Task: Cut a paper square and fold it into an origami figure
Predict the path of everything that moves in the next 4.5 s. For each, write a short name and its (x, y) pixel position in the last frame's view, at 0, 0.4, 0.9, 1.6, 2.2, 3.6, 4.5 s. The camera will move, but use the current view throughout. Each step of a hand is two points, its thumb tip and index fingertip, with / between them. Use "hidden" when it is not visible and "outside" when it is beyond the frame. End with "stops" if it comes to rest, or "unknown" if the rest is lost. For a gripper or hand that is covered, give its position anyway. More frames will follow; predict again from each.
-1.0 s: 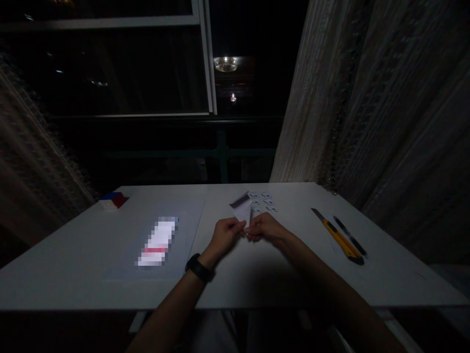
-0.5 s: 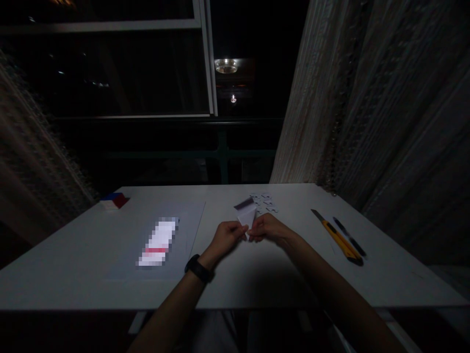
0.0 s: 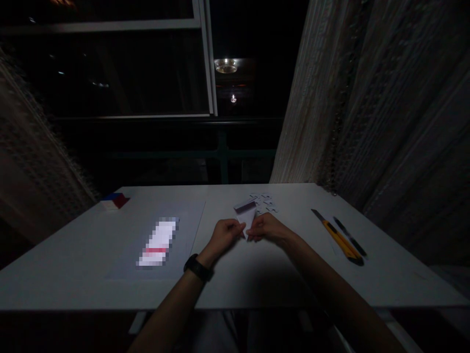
right hand: (247, 233)/(251, 235) (247, 234)/(253, 236) (252, 215)/(255, 211) (249, 220)/(251, 221) (247, 219)/(250, 220) (243, 228)/(249, 231) (244, 227)/(251, 230)

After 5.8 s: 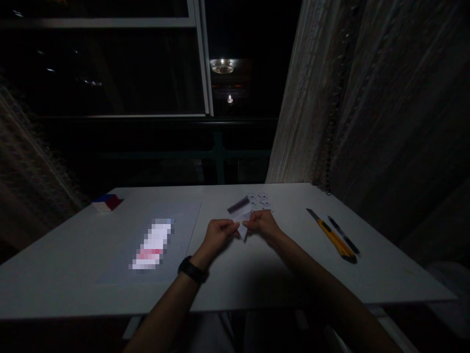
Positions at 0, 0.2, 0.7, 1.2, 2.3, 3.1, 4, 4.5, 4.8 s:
folded white paper: (242, 215) (241, 216) (242, 219) (243, 220) (242, 221) (234, 212) (227, 217) (237, 223) (239, 224)
left hand: (240, 224)/(238, 235) (240, 223)/(238, 236) (240, 225)/(239, 238) (241, 226)/(239, 239) (240, 225)/(238, 238) (234, 219)/(232, 229) (237, 222)/(233, 223) (245, 239)/(241, 222) (245, 242)/(243, 228)
right hand: (242, 223)/(250, 226) (243, 222)/(251, 225) (246, 218)/(254, 221) (248, 215)/(256, 219) (247, 211)/(249, 219) (234, 224)/(240, 232) (235, 224)/(239, 232) (242, 227)/(246, 212) (243, 235)/(242, 210)

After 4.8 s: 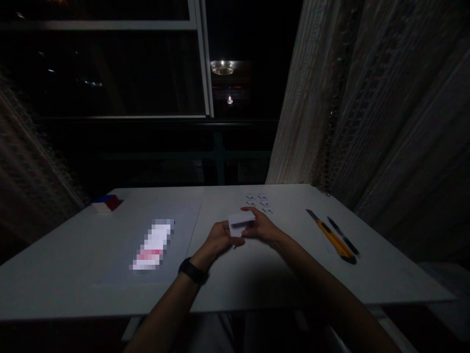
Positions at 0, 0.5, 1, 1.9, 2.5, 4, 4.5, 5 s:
folded white paper: (239, 225) (238, 224) (239, 223) (240, 215) (256, 204) (245, 214) (240, 230) (230, 217)
left hand: (246, 243)/(243, 229) (244, 243)/(243, 236) (243, 242)/(242, 237) (242, 230)/(243, 234) (240, 228)/(239, 227) (237, 220)/(242, 223) (240, 226)/(240, 223) (231, 221)/(231, 220)
right hand: (244, 236)/(243, 211) (248, 230)/(247, 210) (254, 217)/(258, 200) (244, 216)/(248, 222) (258, 205)/(260, 212) (247, 211)/(247, 220) (249, 231)/(242, 220) (244, 231)/(238, 222)

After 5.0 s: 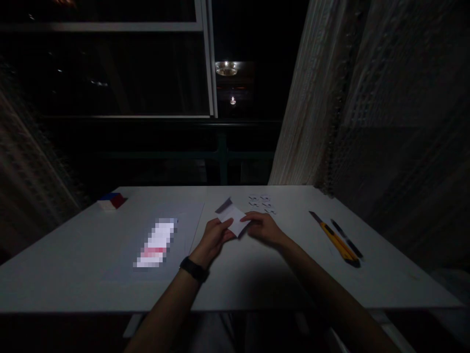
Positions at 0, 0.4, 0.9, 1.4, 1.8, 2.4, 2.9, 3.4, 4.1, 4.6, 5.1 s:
folded white paper: (233, 217) (235, 214) (231, 214) (234, 213) (233, 218) (239, 241) (238, 243) (240, 241) (239, 241) (240, 244) (236, 243)
left hand: (234, 221)/(233, 220) (235, 220)/(238, 220) (238, 221)/(237, 219) (227, 212)/(234, 216) (230, 215)/(234, 219) (242, 226)/(242, 228) (242, 229)/(243, 227) (240, 228)/(242, 225) (241, 227)/(239, 223) (245, 233)/(243, 228) (245, 232)/(241, 223)
right hand: (246, 231)/(241, 222) (248, 218)/(249, 219) (246, 220)/(248, 215) (247, 220)/(249, 217) (241, 230)/(242, 229) (244, 221)/(252, 227) (251, 225)/(247, 220) (253, 228)/(247, 223) (254, 224)/(251, 220) (247, 223)/(247, 221) (248, 222)/(246, 221)

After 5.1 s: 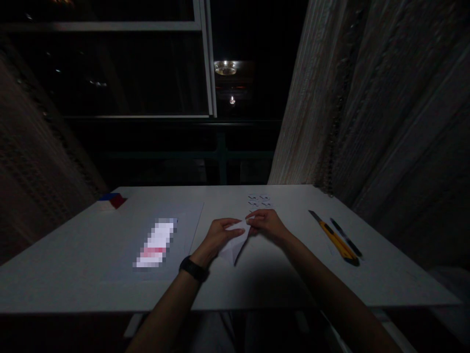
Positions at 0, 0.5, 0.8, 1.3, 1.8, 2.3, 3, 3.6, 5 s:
left hand: (245, 231)/(241, 222) (247, 235)/(243, 227) (248, 237)/(245, 231) (245, 231)/(241, 231) (242, 226)/(240, 231) (242, 225)/(239, 230) (243, 225)/(240, 233) (245, 228)/(242, 237) (248, 229)/(243, 237)
right hand: (248, 222)/(246, 221) (247, 222)/(248, 224) (246, 221)/(252, 225) (241, 229)/(247, 231) (242, 234)/(248, 238) (245, 222)/(247, 234) (246, 220)/(250, 225) stops

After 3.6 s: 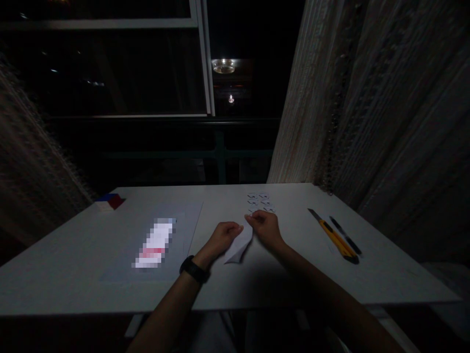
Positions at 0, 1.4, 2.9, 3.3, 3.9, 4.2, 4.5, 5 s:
right hand: (246, 217)/(250, 223) (245, 218)/(249, 223) (244, 216)/(249, 224) (248, 212)/(251, 221) (254, 208)/(257, 217) (246, 219)/(248, 222) (250, 215)/(259, 221) (259, 207)/(264, 212)

